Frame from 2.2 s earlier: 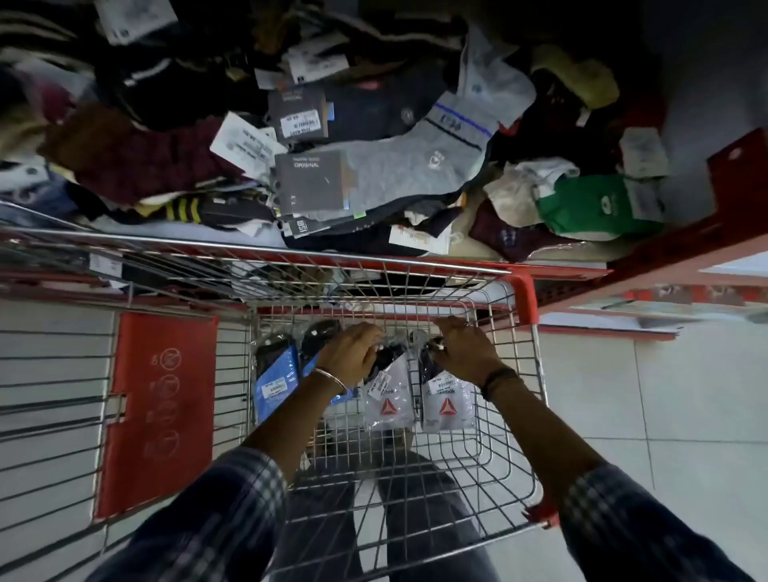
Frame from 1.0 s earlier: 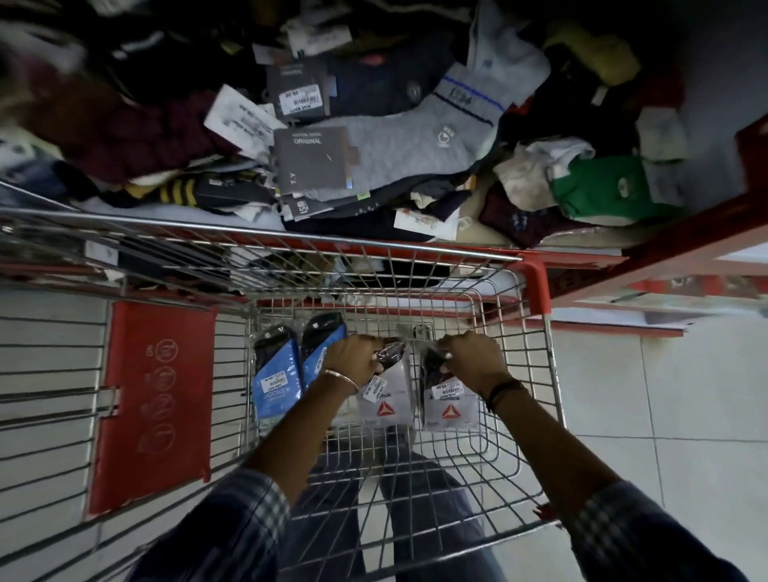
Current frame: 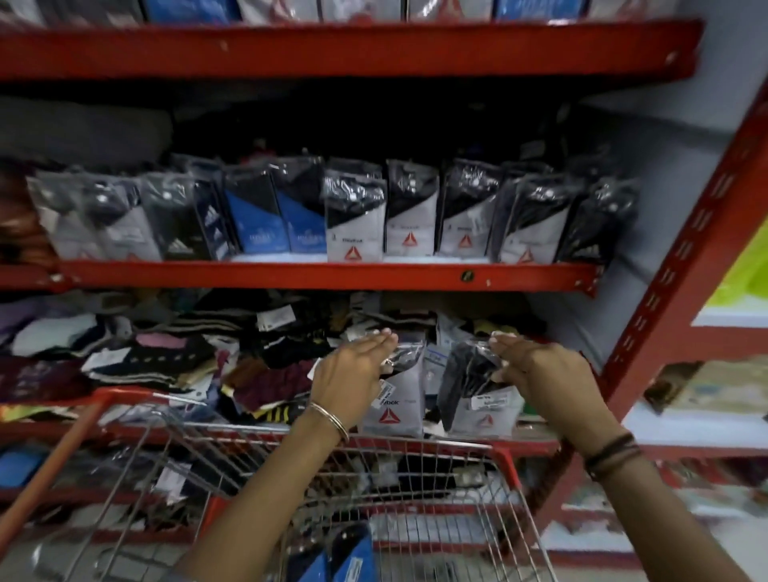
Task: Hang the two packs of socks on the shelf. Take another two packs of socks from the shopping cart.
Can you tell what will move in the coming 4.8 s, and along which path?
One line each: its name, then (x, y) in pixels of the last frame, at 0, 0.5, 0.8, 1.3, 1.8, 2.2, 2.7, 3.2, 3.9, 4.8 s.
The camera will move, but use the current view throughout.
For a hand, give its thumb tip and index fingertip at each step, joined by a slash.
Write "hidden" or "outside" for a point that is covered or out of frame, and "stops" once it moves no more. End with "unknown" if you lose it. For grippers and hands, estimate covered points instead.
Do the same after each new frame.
grey and black Reebok sock pack: (391, 388) (430, 209) (421, 214) (419, 223) (415, 228) (418, 226) (411, 226) stops
grey and black Reebok sock pack: (482, 390) (508, 300) (504, 264) (482, 222) (474, 215) (472, 221) stops
blue and black Jockey sock pack: (306, 562) (306, 562) (306, 562) (306, 562) (306, 562) (306, 562) (306, 562) (306, 562) outside outside
blue and black Jockey sock pack: (352, 556) (352, 556) (352, 556) (352, 556) (352, 556) (352, 556) (352, 556) (352, 556) (351, 576) outside
left hand: (379, 383)/(396, 348) (406, 202)/(432, 163) (405, 219)/(425, 179) (409, 214)/(426, 178) (408, 226)/(421, 190) (411, 225)/(421, 173) (384, 282)/(392, 259) (304, 440)/(314, 426) (305, 574)/(304, 530) (303, 561)/(306, 548)
right hand: (506, 384)/(493, 353) (530, 286)/(525, 257) (526, 253)/(523, 219) (501, 196)/(499, 173) (491, 193)/(483, 181) (473, 217)/(478, 184) (419, 292)/(423, 259) (354, 446)/(358, 419) (336, 541)/(343, 506) (353, 549)/(350, 548)

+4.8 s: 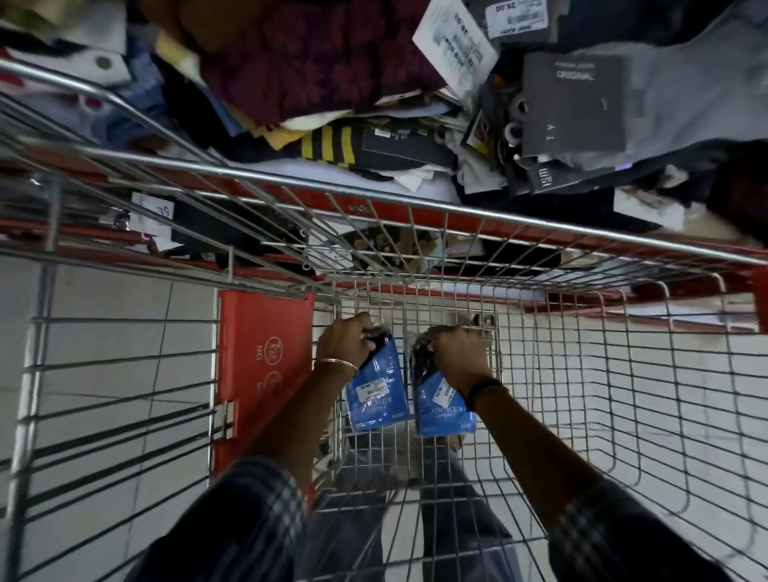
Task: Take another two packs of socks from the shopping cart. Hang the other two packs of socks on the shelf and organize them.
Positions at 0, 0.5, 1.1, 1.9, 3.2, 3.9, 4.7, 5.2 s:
blue and black Jockey sock pack: (376, 382) (392, 392) hidden hidden hidden hidden hidden hidden
blue and black Jockey sock pack: (442, 389) (476, 377) hidden hidden hidden hidden hidden hidden
left hand: (370, 344)/(372, 328) (378, 345)/(388, 321) (390, 202)/outside unknown
right hand: (438, 338)/(430, 332) (515, 372)/(485, 341) unknown

